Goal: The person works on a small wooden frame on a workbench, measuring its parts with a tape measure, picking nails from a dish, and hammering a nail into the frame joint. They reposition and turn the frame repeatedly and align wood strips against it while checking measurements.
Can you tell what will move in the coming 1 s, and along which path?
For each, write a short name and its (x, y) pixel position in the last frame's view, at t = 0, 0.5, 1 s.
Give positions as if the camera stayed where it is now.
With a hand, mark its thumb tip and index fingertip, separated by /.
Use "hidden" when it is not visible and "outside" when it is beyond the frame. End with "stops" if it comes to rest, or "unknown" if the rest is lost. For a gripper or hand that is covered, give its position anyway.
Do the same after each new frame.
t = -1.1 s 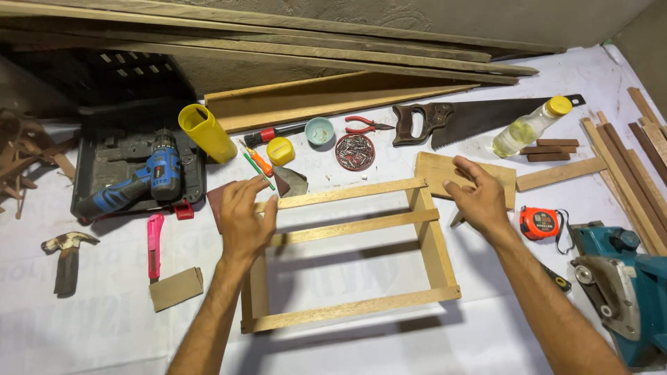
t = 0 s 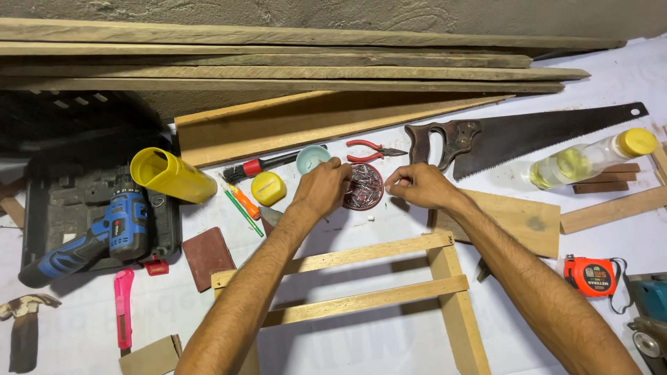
left hand: (339, 188)/(345, 179) (357, 189)/(352, 185) (346, 193)/(351, 185)

